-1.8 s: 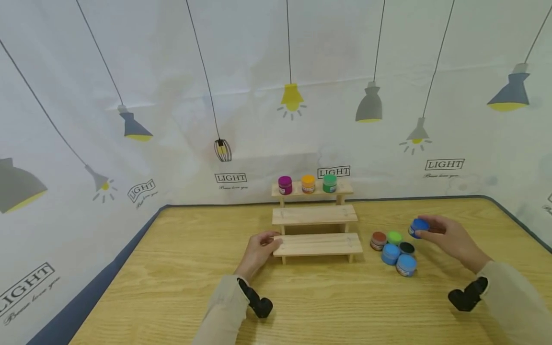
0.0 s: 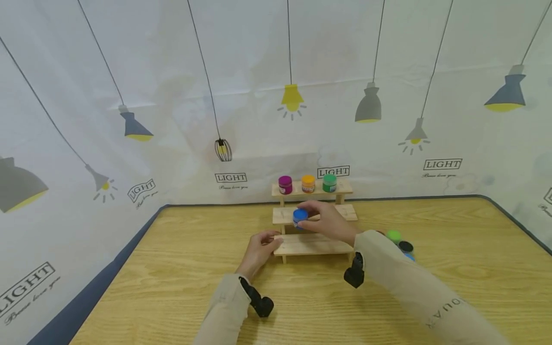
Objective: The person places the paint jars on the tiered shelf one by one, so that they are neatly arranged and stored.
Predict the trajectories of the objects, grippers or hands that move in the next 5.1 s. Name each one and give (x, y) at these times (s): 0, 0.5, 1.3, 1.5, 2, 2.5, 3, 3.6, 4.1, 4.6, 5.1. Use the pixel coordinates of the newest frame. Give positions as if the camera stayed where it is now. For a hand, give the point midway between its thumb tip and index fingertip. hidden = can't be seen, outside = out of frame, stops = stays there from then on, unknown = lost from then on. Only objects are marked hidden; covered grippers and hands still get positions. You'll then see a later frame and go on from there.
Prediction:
dark blue paint jar: (300, 218) (290, 213) stops
right hand: (297, 213) (288, 208) (285, 208) (286, 208) (286, 208) (298, 208) (326, 222) (379, 219) (395, 225) (397, 235) (395, 237)

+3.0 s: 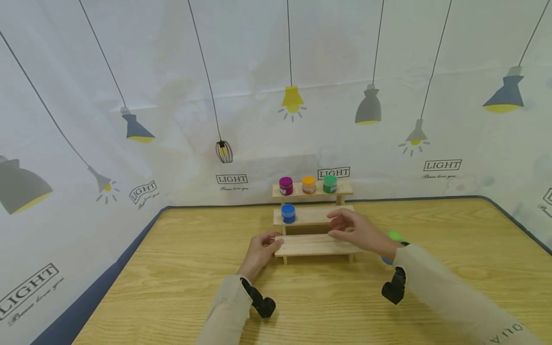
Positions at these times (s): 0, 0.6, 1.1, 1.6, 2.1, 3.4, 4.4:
right hand: (327, 222) (379, 219) (395, 226) (398, 235) (395, 238) (403, 234) (403, 235)

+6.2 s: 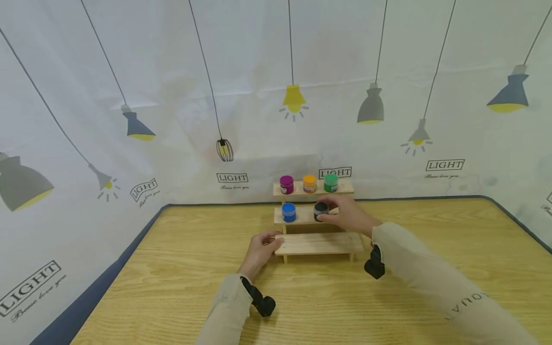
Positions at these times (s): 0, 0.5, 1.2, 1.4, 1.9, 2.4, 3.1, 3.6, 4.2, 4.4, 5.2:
right hand: (315, 208) (307, 210) (308, 211) (308, 211) (310, 211) (321, 212) (364, 219) (389, 236) (393, 251) (394, 254) (395, 259)

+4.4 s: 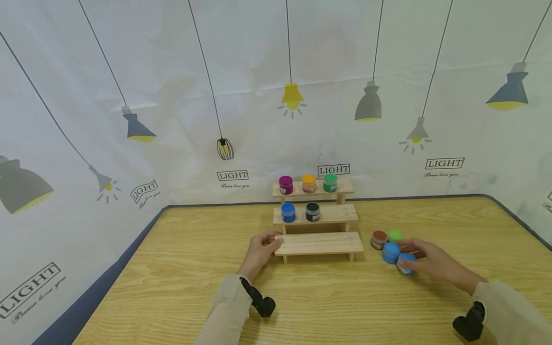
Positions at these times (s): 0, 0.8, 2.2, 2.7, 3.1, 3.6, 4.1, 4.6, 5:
light blue paint jar: (406, 264) (407, 262) (412, 254) (417, 247) (403, 241) (380, 229) (355, 218) (340, 209) (337, 209)
right hand: (392, 247) (393, 253) (400, 248) (406, 241) (394, 233) (372, 223) (349, 212) (335, 204) (333, 205)

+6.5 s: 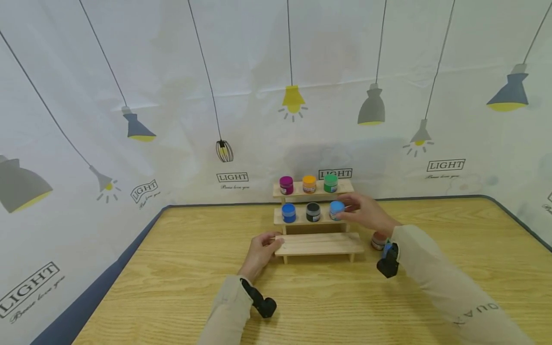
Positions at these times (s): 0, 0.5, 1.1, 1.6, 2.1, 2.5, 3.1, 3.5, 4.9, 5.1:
lime green paint jar: (395, 237) (395, 237) (395, 237) (395, 237) (395, 237) (395, 237) (395, 238) (397, 239) (389, 232) (377, 239)
right hand: (334, 204) (350, 202) (378, 214) (392, 222) (390, 229) (388, 231) (387, 234) (389, 236) (382, 226) (371, 232)

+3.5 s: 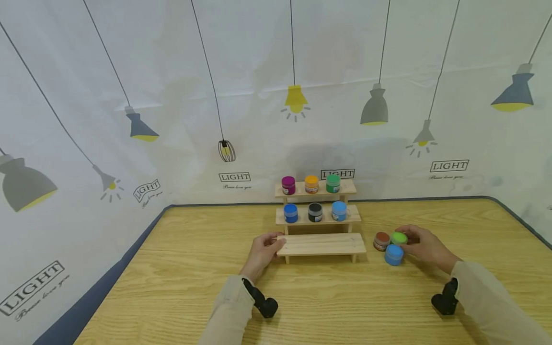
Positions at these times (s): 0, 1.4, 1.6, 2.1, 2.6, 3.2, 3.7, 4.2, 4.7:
lime green paint jar: (399, 240) (392, 233) (380, 239) (348, 247) (314, 245) (297, 240) stops
right hand: (391, 236) (384, 227) (373, 232) (341, 240) (310, 239) (294, 234) (291, 238) stops

